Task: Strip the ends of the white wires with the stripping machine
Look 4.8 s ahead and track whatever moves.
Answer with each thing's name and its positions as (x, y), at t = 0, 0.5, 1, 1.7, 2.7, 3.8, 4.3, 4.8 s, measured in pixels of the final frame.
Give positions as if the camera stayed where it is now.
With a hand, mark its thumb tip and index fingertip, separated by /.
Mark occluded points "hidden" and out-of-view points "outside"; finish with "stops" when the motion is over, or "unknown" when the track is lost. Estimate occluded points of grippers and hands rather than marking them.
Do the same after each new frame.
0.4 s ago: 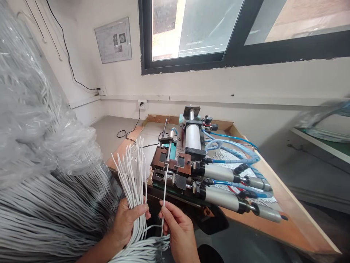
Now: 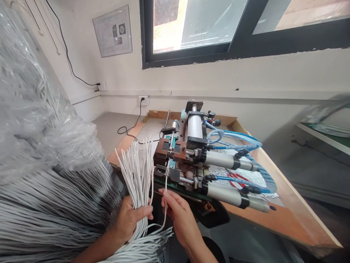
single white wire: (167, 183) (185, 184) (183, 178) (187, 179) hidden hidden hidden hidden
single white wire: (153, 179) (168, 179) (167, 177) (185, 179) hidden hidden hidden hidden
single white wire: hidden hidden (153, 179) (167, 174) (182, 187) hidden hidden hidden
single white wire: hidden hidden hidden hidden (168, 178) (180, 184) hidden hidden
single white wire: hidden hidden hidden hidden hidden (166, 177) (185, 181) hidden
single white wire: hidden hidden hidden hidden hidden (156, 171) (167, 178) (179, 183)
single white wire: hidden hidden hidden hidden hidden hidden (151, 173) (163, 180)
left hand: (152, 207)/(151, 205) (150, 203)/(150, 200) (150, 200)/(149, 199) (152, 193)/(152, 191) (150, 196)/(151, 196) (153, 202)/(152, 199) (150, 198)/(150, 199) (154, 205)/(155, 205)
right hand: (164, 191)/(159, 191) (164, 188)/(162, 194) (164, 182)/(161, 189) (167, 181)/(165, 183) (164, 191)/(162, 198) (163, 191)/(161, 193) (165, 189)/(164, 195) (162, 189)/(160, 193)

